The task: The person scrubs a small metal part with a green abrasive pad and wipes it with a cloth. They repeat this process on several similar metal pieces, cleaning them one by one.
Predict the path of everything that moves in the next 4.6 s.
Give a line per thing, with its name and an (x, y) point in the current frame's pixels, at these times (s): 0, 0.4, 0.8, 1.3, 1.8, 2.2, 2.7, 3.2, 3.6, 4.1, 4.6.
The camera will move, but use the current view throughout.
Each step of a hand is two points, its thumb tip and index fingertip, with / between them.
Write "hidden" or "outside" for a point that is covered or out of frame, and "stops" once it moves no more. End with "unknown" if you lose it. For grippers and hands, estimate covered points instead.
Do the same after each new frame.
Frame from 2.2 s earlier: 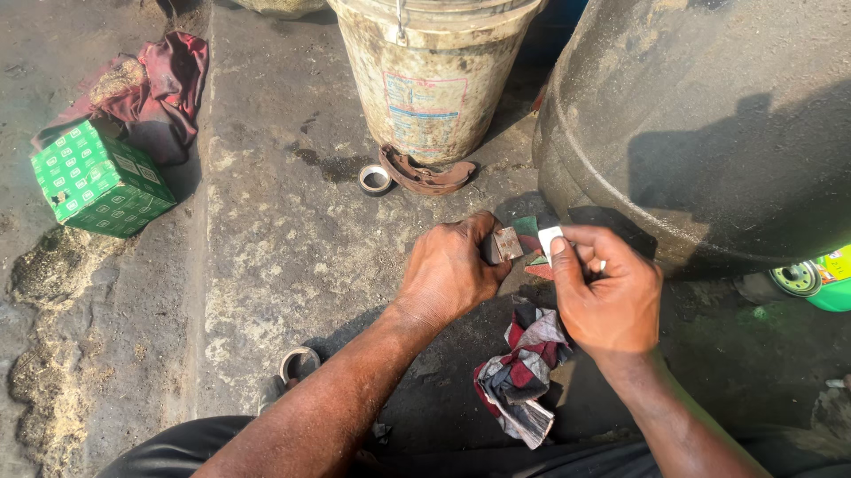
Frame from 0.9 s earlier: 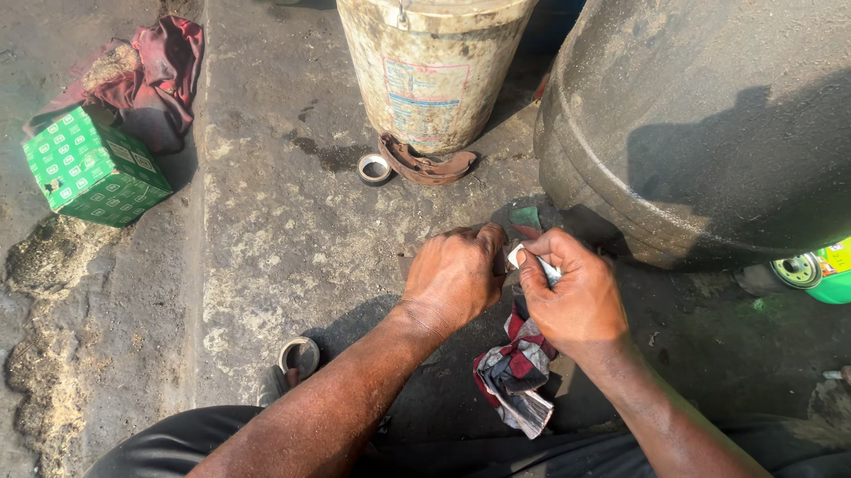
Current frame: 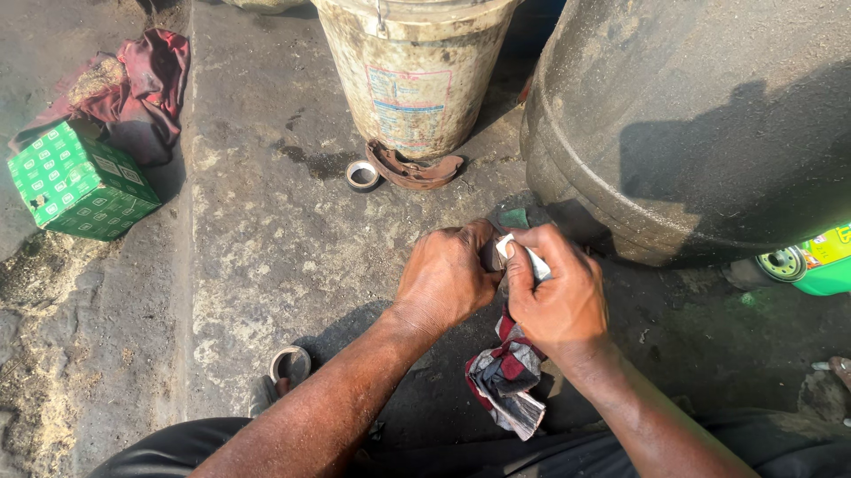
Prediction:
curved grey metal brake shoe: (491, 255) (499, 261) (483, 237) (497, 251) (538, 298) (503, 283) (483, 251) (500, 254) stops
folded white-backed sandpaper: (524, 256) (517, 247) (547, 238) hidden hidden hidden (555, 253) (517, 245) stops
red and white patterned cloth: (507, 377) (507, 377) (507, 377) (543, 297) (579, 263) (532, 274) (520, 344) stops
left hand: (496, 266)/(489, 240) (494, 278)/(498, 241) (487, 258)/(490, 209) (492, 274)/(490, 201) (522, 318)/(551, 197) (506, 306)/(522, 183) (494, 271)/(482, 234) (516, 272)/(500, 246) (516, 255)/(511, 242) stops
right hand: (511, 251)/(516, 243) (515, 247)/(516, 237) (549, 236)/(554, 224) (558, 284)/(549, 261) (564, 227)/(574, 214) (510, 269)/(512, 251) (554, 268)/(556, 252) (521, 250)/(521, 241) stops

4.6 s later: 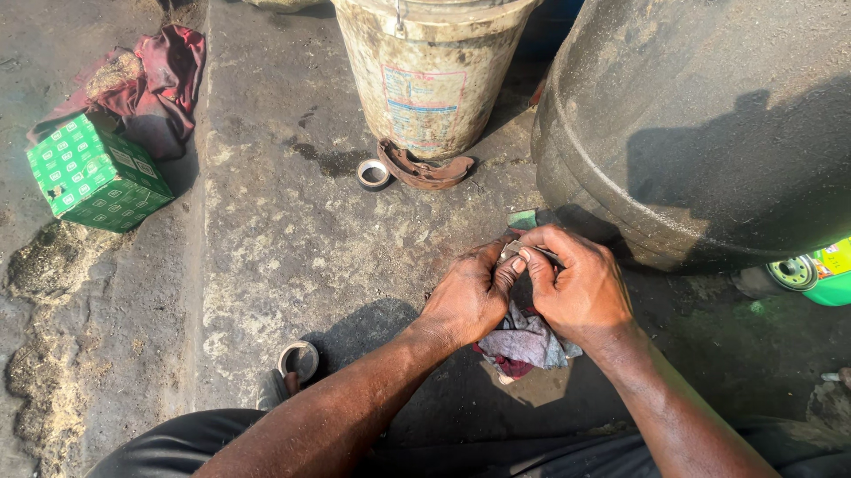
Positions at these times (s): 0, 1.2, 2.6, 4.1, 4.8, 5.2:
curved grey metal brake shoe: (509, 255) (503, 251) (505, 257) (509, 239) (491, 217) (501, 228)
folded white-backed sandpaper: (529, 250) (525, 239) (522, 252) (538, 241) (536, 245) (557, 217)
left hand: (525, 256)/(519, 244) (524, 254)/(508, 265) (526, 267)/(512, 258) (524, 253)/(525, 213) (493, 241)/(511, 193) (497, 253)/(517, 202)
right hand: (528, 249)/(526, 241) (529, 248)/(528, 235) (526, 252)/(522, 240) (552, 243)/(553, 236) (539, 254)/(538, 251) (551, 226)/(551, 222)

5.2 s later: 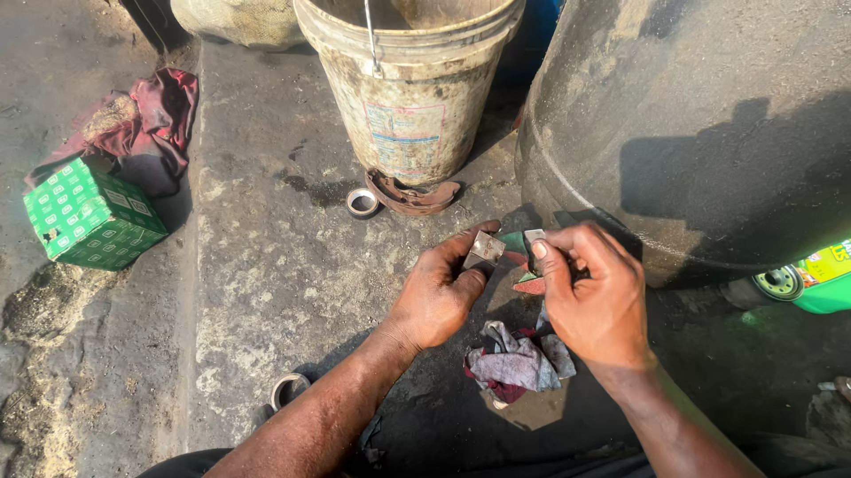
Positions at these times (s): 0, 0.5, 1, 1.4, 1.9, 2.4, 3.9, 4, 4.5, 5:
curved grey metal brake shoe: (484, 251) (487, 263) (492, 274) (488, 281) (495, 276) (491, 276) (494, 308) (482, 292) (334, 301) (334, 301)
folded white-backed sandpaper: (535, 239) (530, 234) (532, 238) (501, 261) (517, 249) (530, 237) hidden hidden hidden hidden
red and white patterned cloth: (516, 361) (516, 361) (516, 361) (516, 361) (516, 361) (516, 361) (523, 287) (524, 282) (541, 361) (528, 343)
left hand: (481, 275)/(499, 224) (483, 287)/(497, 242) (491, 295)/(498, 272) (498, 296)/(499, 278) (494, 299)/(502, 281) (490, 303)/(506, 276) (503, 323)/(504, 283) (486, 320)/(500, 266) (423, 274)/(430, 221) (383, 223)/(391, 180)
right hand: (530, 248)/(530, 244) (522, 250)/(524, 246) (527, 252)/(533, 251) (509, 253)/(518, 250) (513, 260)/(519, 256) (518, 250)/(522, 249) (511, 273)/(528, 245) (510, 285)/(528, 269) (526, 363)/(527, 316) (516, 358)/(516, 284)

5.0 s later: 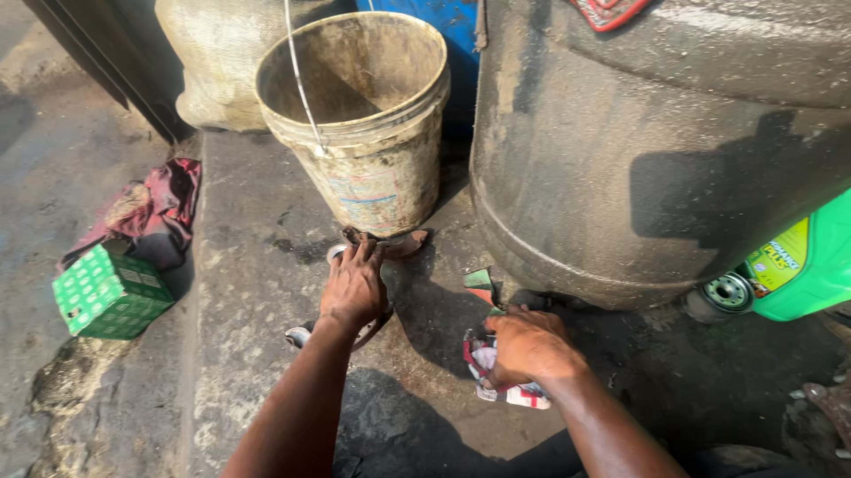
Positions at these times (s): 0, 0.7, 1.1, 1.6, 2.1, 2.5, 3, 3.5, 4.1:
folded white-backed sandpaper: hidden (507, 297) (522, 288) (539, 278) (515, 295) (532, 286) (502, 304) (489, 345) (476, 390)
rusty brake shoe with lever: (392, 244) (433, 279) (432, 311) (431, 310) (417, 346) (454, 327) (428, 285) (399, 308) (403, 318)
left hand: (375, 271)/(380, 235) (410, 282)/(429, 271) (436, 307)/(437, 298) (415, 289)/(422, 284) (426, 292)/(447, 298) (417, 286)/(449, 303) (392, 274)/(406, 273) (371, 265)/(420, 258) (390, 268)/(411, 275)
right hand: (489, 386)/(491, 319) (470, 318)/(464, 296) (460, 327)/(478, 299) (508, 272)/(508, 279) (485, 312)/(496, 287) (512, 282)/(507, 297) (478, 306)/(480, 303) (434, 355)/(442, 341) (468, 413)/(476, 376)

